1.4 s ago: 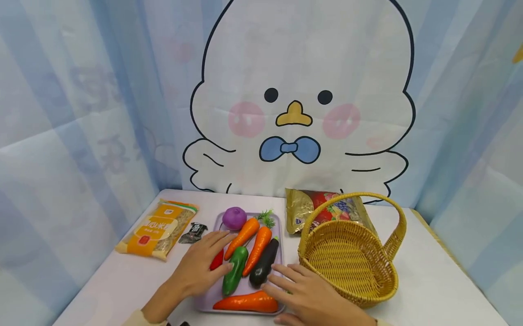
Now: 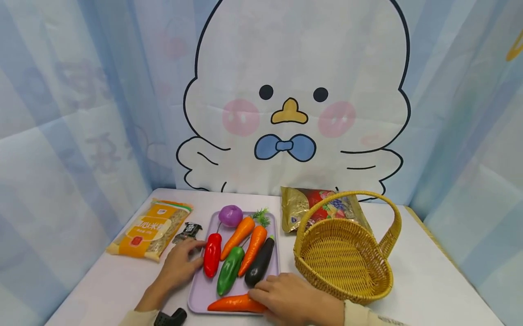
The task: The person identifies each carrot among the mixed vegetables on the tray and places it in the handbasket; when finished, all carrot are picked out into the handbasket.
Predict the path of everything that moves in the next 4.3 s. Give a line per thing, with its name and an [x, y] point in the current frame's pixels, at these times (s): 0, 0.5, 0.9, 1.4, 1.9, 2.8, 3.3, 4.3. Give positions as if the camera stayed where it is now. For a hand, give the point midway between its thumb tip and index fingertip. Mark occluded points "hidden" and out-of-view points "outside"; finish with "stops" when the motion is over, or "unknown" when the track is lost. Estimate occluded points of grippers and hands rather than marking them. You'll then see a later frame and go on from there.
orange toy carrot: [244, 304] [244, 304] [244, 301] [250, 287] [264, 271] [301, 260] [313, 254] [324, 243]
right hand: [258, 304] [260, 302] [261, 297] [265, 284] [281, 267] [314, 255] [325, 252] [336, 239]

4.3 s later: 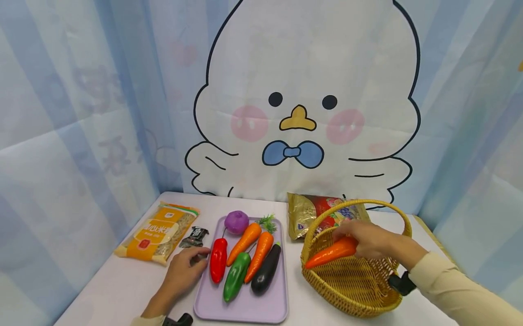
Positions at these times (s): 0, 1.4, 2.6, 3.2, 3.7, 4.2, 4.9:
right hand: [344, 248] [343, 251] [336, 241] [318, 260] [296, 263] [271, 261] [261, 243]

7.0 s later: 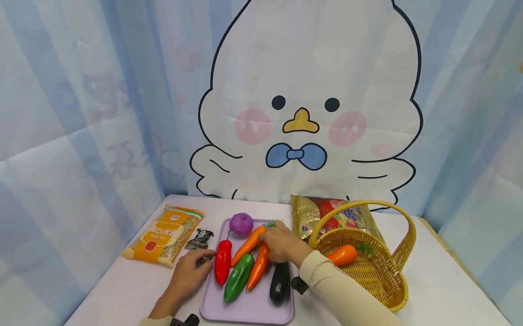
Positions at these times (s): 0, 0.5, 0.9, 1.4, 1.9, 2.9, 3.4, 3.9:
orange toy carrot: [260, 264] [255, 257] [252, 256] [248, 249] [254, 253] [287, 258] [313, 263] [330, 263]
right hand: [266, 250] [267, 246] [263, 252] [261, 250] [268, 254] [299, 260] [322, 264] [337, 264]

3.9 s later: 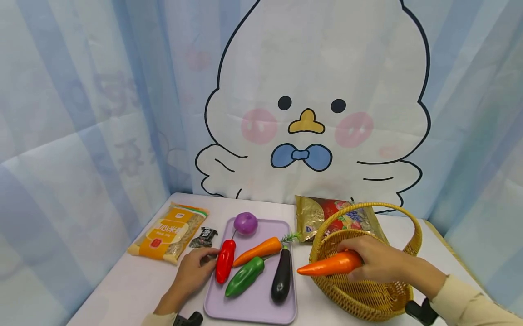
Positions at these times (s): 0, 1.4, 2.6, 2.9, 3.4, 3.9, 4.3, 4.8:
orange toy carrot: [334, 264] [350, 268] [352, 275] [365, 278] stops
right hand: [341, 265] [361, 266] [363, 269] [361, 263] [349, 248] [331, 250] [313, 259] [284, 253]

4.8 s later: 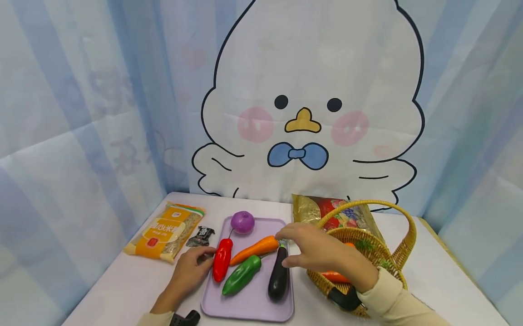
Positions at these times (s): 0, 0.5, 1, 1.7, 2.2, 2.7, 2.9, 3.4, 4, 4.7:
right hand: [280, 251] [268, 246] [266, 243] [268, 243] [270, 244] [269, 246] [270, 243] [270, 240] [267, 240] [273, 251]

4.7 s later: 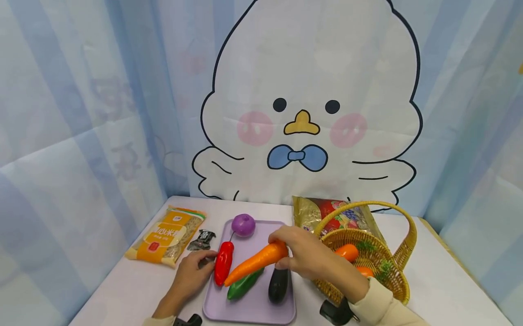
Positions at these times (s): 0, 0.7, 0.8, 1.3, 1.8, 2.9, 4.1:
orange toy carrot: [259, 261] [271, 274] [275, 272] [304, 258] [327, 256] [359, 269] hidden
right hand: [273, 253] [286, 265] [290, 263] [316, 255] [338, 254] [371, 270] unknown

